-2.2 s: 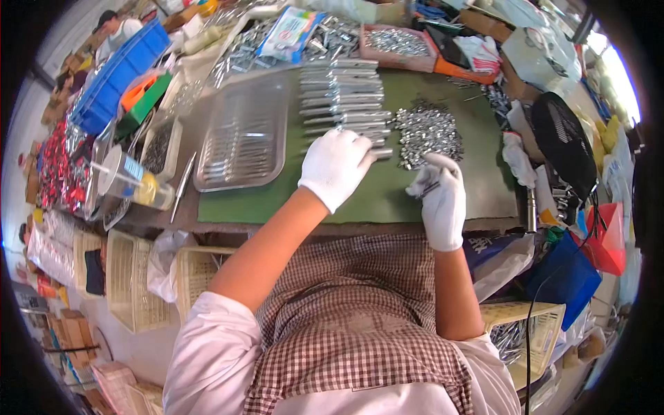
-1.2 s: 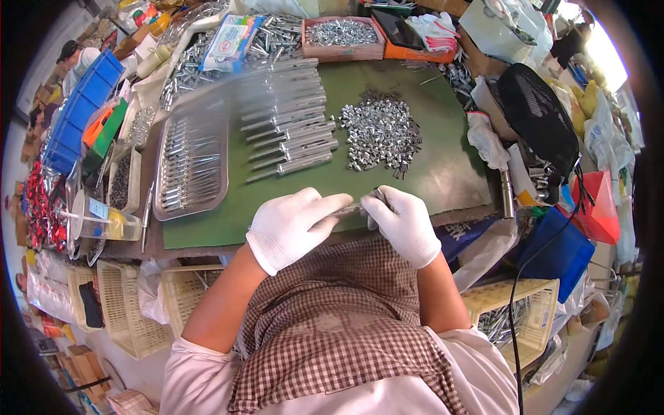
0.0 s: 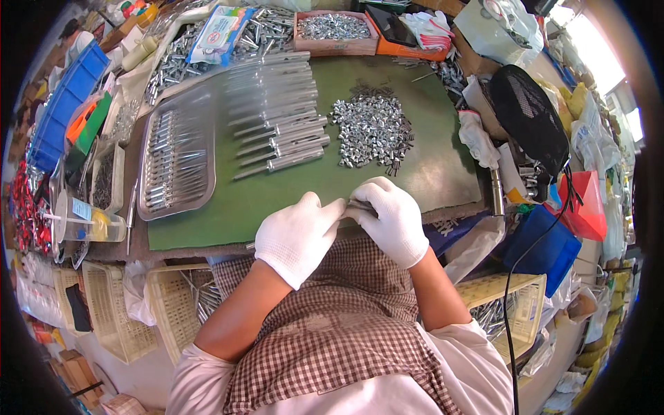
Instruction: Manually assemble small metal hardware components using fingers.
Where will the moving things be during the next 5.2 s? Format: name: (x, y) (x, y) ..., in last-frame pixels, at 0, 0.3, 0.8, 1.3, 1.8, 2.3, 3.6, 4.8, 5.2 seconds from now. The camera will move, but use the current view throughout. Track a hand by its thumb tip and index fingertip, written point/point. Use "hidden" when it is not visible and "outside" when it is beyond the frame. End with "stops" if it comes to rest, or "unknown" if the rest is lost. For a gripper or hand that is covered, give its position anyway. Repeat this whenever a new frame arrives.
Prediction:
silver metal tube with rod: (283, 163) (283, 163) (283, 163) (283, 163) (283, 163) (283, 163) (280, 184) (308, 221) (306, 228)
small dark metal hand tool: (362, 206) (400, 164) (375, 205) (369, 210) (397, 175) (388, 202) (375, 190) (385, 114) (359, 214)
left hand: (332, 222)/(338, 207) (332, 222)/(338, 210) (333, 223)/(338, 209) (334, 225)/(341, 209) (329, 224)/(343, 206) (335, 223)/(334, 215) (298, 190)/(301, 176) (331, 221)/(336, 211) (332, 222)/(333, 213)
right hand: (350, 211)/(355, 200) (384, 163)/(394, 159) (361, 206)/(365, 198) (355, 211)/(367, 205) (413, 151)/(383, 182) (389, 181)/(373, 216) (364, 190)/(349, 177) (391, 113)/(392, 112) (349, 218)/(351, 207)

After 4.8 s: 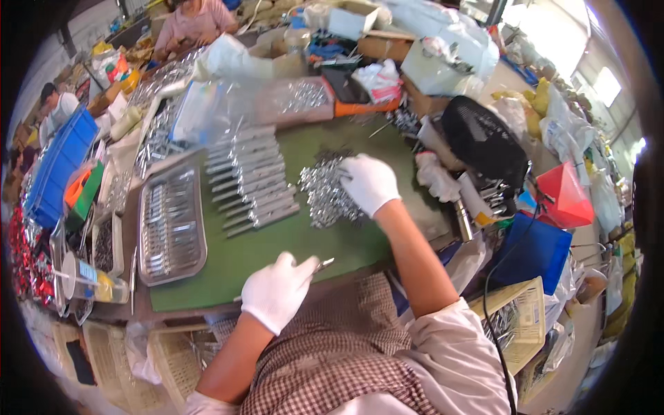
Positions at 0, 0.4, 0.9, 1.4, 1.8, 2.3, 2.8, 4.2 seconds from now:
silver metal tube with rod: (265, 221) (265, 221) (265, 221) (265, 221) (265, 221) (265, 221) (265, 221) (283, 279)
small dark metal hand tool: (345, 173) (332, 268) (335, 267) (346, 227) (346, 251) (336, 261) (355, 227) (337, 265)
right hand: (350, 171)/(351, 170) (324, 273)/(324, 263) (327, 267)/(329, 261) (339, 229)/(346, 226) (335, 254)/(335, 249) (327, 267)/(336, 261) (354, 213)/(337, 238) (325, 268)/(323, 260)

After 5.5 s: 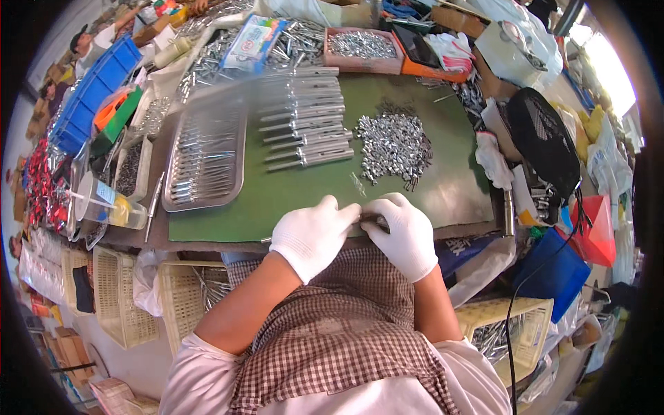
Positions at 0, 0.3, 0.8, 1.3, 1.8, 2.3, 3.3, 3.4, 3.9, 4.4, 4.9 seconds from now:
silver metal tube with rod: (316, 225) (320, 231) (320, 230) (323, 231) (320, 232) (323, 231) (320, 234) (321, 234) (322, 234) (319, 230) (332, 224)
small dark metal hand tool: (377, 221) (380, 221) (406, 204) (389, 164) (383, 223) (392, 206) (382, 222) (380, 223) (382, 220) (404, 192) (409, 196)
right hand: (368, 224)/(371, 213) (371, 226)/(375, 215) (393, 203)/(390, 194) (382, 171)/(389, 164) (378, 219)/(375, 212) (381, 206)/(383, 198) (375, 223)/(373, 215) (374, 223)/(374, 215) (372, 222)/(381, 216) (419, 171)/(396, 203) (412, 178)/(395, 213)

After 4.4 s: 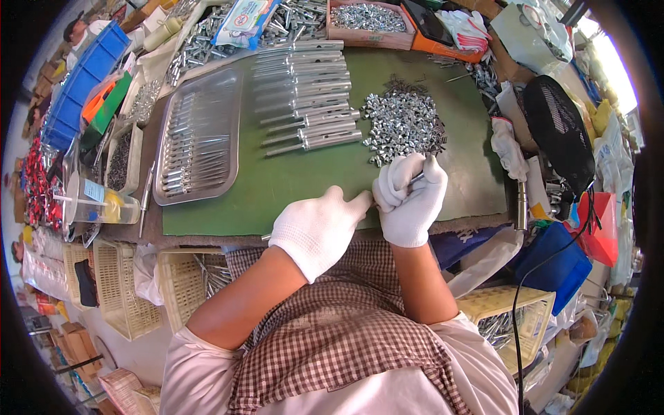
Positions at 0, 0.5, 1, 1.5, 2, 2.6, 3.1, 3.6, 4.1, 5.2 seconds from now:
silver metal tube with rod: (322, 219) (336, 211) hidden hidden hidden hidden hidden hidden hidden hidden
silver metal tube with rod: (316, 143) (316, 143) (316, 143) (317, 145) (307, 176) (332, 208) (333, 215) (336, 222) stops
small dark metal hand tool: (417, 178) (422, 182) (414, 180) (412, 190) (402, 186) (397, 189) (404, 198) (416, 120) (397, 212) (406, 208)
left hand: (357, 216)/(364, 198) (356, 210)/(352, 204) (205, 270)/(197, 254) (333, 155)/(327, 142) (330, 182)/(329, 164) (356, 224)/(360, 197) (354, 218)/(369, 203) (364, 218)/(370, 207) stops
right hand: (434, 155)/(407, 190) (426, 162)/(406, 201) (426, 159)/(406, 190) (405, 180)/(390, 158) (395, 184)/(380, 169) (386, 189)/(378, 200) (392, 203)/(393, 201) (415, 124)/(419, 118) (385, 214)/(391, 207) (394, 207)/(397, 200)

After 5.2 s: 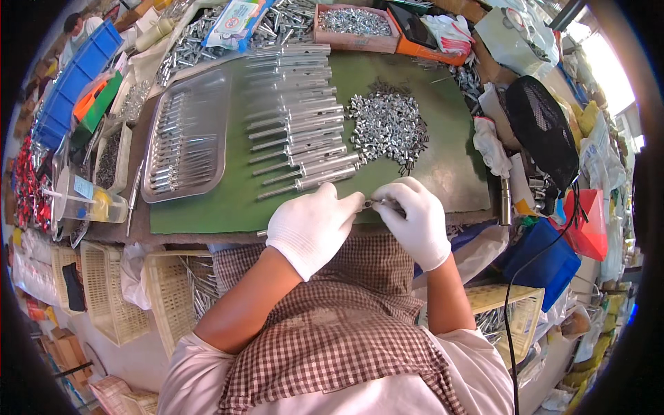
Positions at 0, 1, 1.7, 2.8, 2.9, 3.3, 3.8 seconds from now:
silver metal tube with rod: (316, 218) (319, 218) (333, 212) hidden hidden hidden hidden
silver metal tube with rod: (310, 184) (310, 184) (310, 184) (301, 194) (290, 199) (321, 213) (319, 214)
small dark metal hand tool: (390, 204) (410, 168) (409, 195) (400, 215) (397, 211) (385, 198) (390, 201)
left hand: (350, 215)/(354, 203) (341, 217)/(357, 198) (353, 214)/(350, 207) (317, 196)/(313, 179) (309, 203)/(306, 183) (338, 224)/(341, 201) (332, 217)/(350, 200)
right hand: (378, 204)/(380, 197) (399, 170)/(391, 169) (424, 171)/(400, 206) (405, 184)/(382, 171) (392, 190)/(373, 179) (374, 199)/(364, 198) (370, 209)/(374, 198)

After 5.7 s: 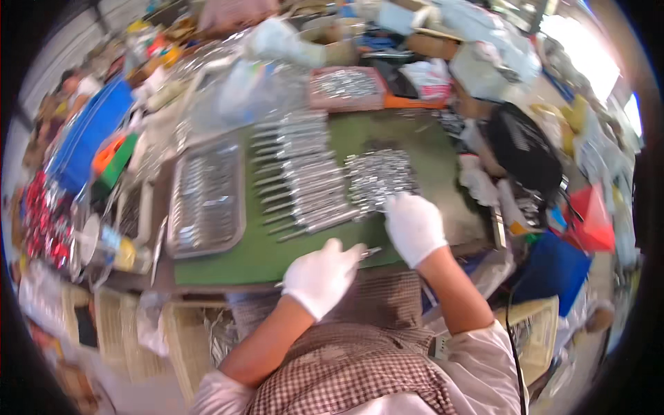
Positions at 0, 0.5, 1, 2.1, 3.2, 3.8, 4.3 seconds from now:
small dark metal hand tool: hidden hidden hidden (387, 243) (403, 225) (392, 223) (395, 238)
left hand: (356, 266)/(361, 255) (345, 263)/(344, 247) (344, 260)/(344, 242) (350, 268)/(352, 256) (358, 256)/(351, 253) (253, 301)/(248, 284) (326, 226)/(322, 217)
right hand: (394, 216)/(395, 218) (368, 237)/(373, 233) (355, 251)/(360, 247) (391, 222)/(378, 252) (403, 212)/(393, 241) (394, 209)/(384, 222) (404, 217)/(389, 201)

